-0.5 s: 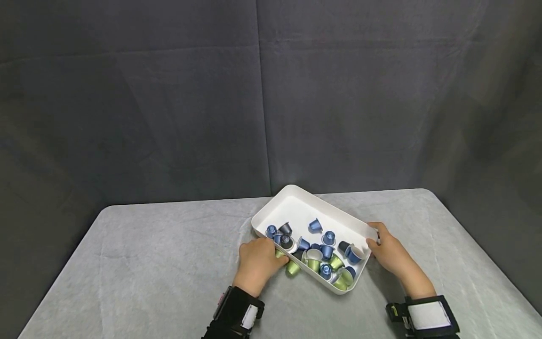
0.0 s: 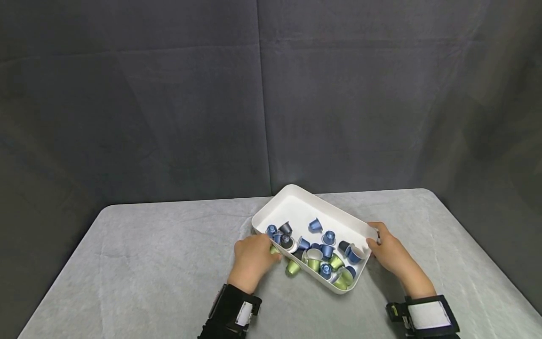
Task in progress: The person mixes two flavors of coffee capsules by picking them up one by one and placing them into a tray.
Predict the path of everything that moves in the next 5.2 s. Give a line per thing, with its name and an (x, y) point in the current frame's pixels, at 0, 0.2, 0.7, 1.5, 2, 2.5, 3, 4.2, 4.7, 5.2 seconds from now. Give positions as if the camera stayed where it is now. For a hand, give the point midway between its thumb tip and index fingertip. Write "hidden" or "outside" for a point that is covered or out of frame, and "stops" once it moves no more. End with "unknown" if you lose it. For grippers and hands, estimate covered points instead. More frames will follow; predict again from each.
green coffee capsule: (274, 250) (271, 248) (262, 243) (253, 225) (272, 226) (275, 229) (272, 233) stops
left hand: (276, 252) (273, 251) (267, 244) (257, 222) (276, 224) (277, 225) (276, 225) (279, 252) (285, 262) (289, 261)

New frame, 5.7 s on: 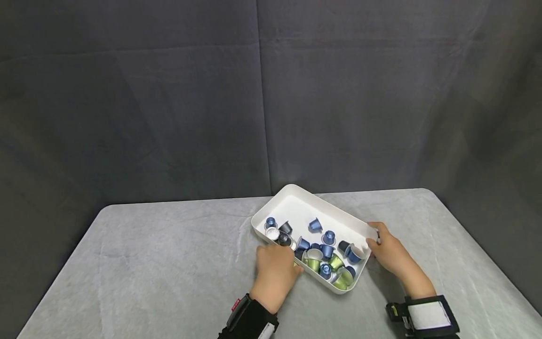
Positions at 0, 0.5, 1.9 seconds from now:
green coffee capsule: (296, 266) (295, 267) (286, 234)
left hand: (295, 262) (292, 264) (289, 232)

